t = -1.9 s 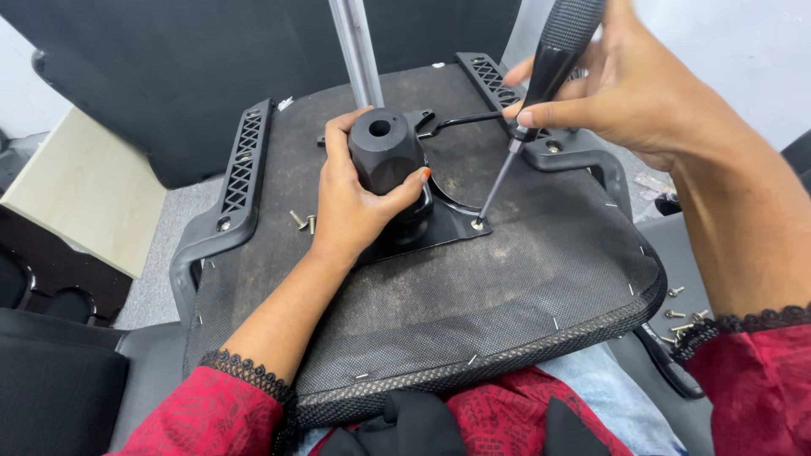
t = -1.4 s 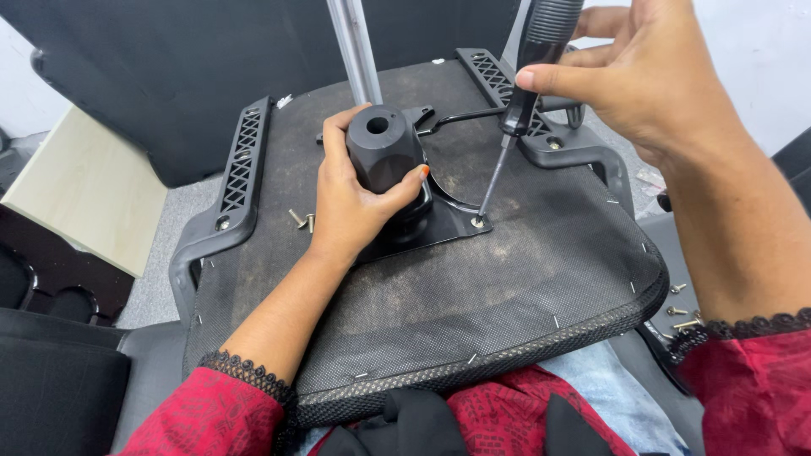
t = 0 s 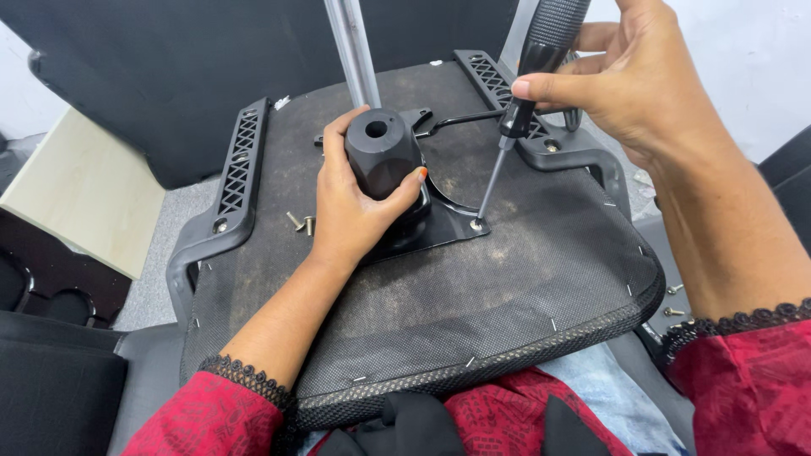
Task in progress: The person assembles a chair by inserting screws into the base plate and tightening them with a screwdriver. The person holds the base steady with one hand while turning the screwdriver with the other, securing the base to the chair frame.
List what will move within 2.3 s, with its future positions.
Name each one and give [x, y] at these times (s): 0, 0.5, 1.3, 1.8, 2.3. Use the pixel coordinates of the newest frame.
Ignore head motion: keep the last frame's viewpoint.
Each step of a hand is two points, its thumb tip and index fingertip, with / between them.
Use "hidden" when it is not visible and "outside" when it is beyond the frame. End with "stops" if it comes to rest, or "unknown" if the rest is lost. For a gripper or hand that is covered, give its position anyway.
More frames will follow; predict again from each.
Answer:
black-handled screwdriver: [523, 98] [533, 102] [553, 106] [542, 106] [517, 98]
right hand: [524, 86]/outside [553, 37]/outside [596, 7]/[571, 34] [579, 12]/[540, 55] [539, 17]/outside

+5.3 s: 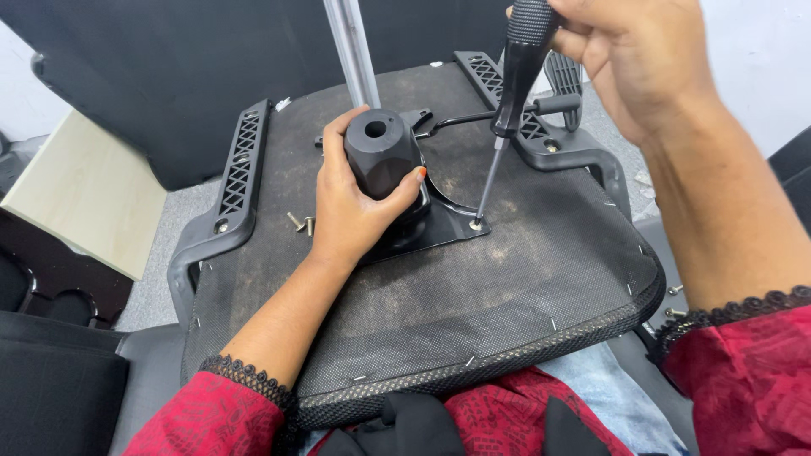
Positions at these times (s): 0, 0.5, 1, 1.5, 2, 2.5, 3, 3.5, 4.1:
black-handled screwdriver: [513, 96] [503, 94] [495, 96] [496, 94] [503, 97] [526, 97] [509, 101] [506, 101] [517, 102]
right hand: outside outside outside outside [536, 4]/outside [519, 10]/outside [528, 6]/outside [512, 1]/outside [517, 9]/outside

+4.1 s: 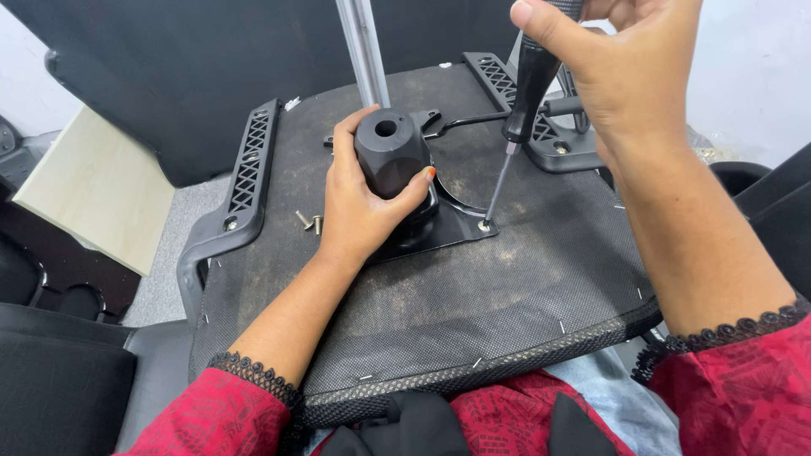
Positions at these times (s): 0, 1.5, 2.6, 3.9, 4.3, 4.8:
black-handled screwdriver: [527, 104] [507, 93] [510, 100] [582, 117] [583, 115] [577, 118]
left hand: [431, 175]/[378, 112] [429, 172]/[374, 108] [429, 173]/[375, 108] [473, 243]/[486, 228] [471, 236]/[470, 231] [470, 237]/[490, 220]
right hand: [529, 12]/outside outside outside [603, 62]/[685, 22] [601, 60]/[684, 20] [595, 64]/[677, 24]

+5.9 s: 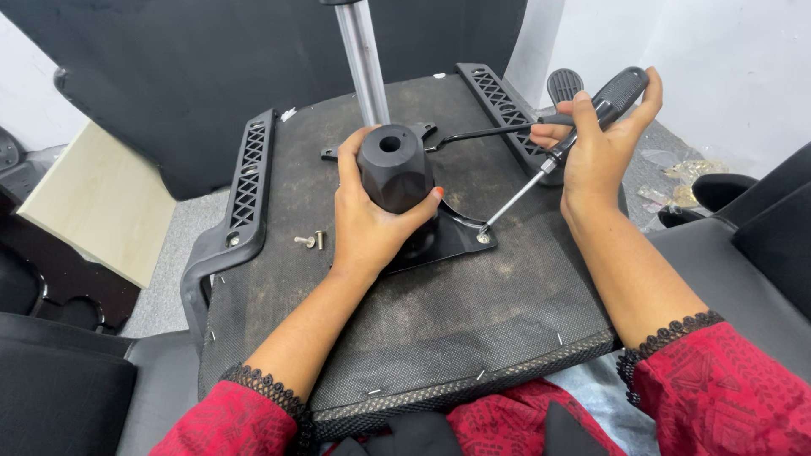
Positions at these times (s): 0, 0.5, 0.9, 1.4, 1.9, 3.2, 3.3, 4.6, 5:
black-handled screwdriver: [569, 143] [592, 139] [567, 140] [510, 164] [509, 192] stops
right hand: [585, 96]/[650, 71] [621, 88]/[704, 67] [581, 107]/[661, 81] [524, 164]/[557, 145] [492, 212]/[506, 195] [488, 248]/[507, 207] [489, 245]/[512, 210] [493, 245]/[513, 187] [487, 254]/[516, 171]

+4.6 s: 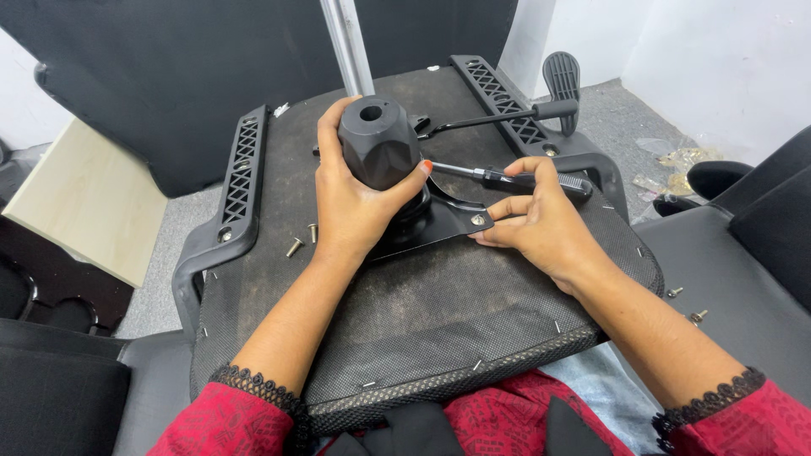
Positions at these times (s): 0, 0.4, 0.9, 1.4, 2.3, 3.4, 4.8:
left hand: [428, 166]/[361, 101] [429, 167]/[361, 101] [430, 167]/[363, 103] [430, 168]/[362, 105] [430, 169]/[362, 106] [430, 171]/[362, 104] [432, 186]/[367, 120]
right hand: [486, 233]/[506, 173] [481, 242]/[509, 157] [486, 236]/[519, 195] [486, 236]/[519, 196] [485, 242]/[496, 198] [481, 199]/[488, 171] [496, 193]/[501, 165]

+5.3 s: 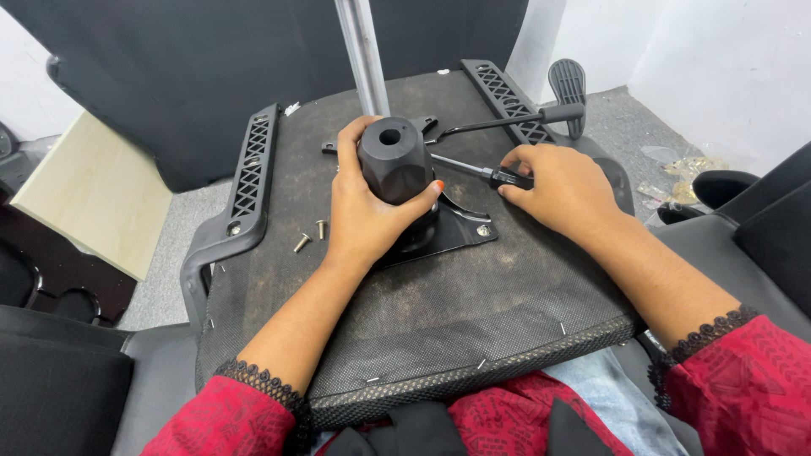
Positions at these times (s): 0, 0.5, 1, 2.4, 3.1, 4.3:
black-handled screwdriver: [507, 179] [505, 175] [505, 176] [506, 177] [551, 136] [488, 115]
black chair base plate with hub and lever: [405, 199] [405, 178] [407, 177] [408, 199] [401, 194] [400, 195]
left hand: [438, 187]/[378, 120] [440, 161]/[378, 100] [443, 158]/[380, 98] [439, 187]/[382, 120] [334, 132]/[343, 115] [342, 139]/[370, 121]
right hand: [503, 192]/[508, 169] [503, 190]/[508, 167] [504, 191]/[509, 167] [502, 185]/[511, 163] [533, 155]/[526, 151] [456, 129]/[485, 130]

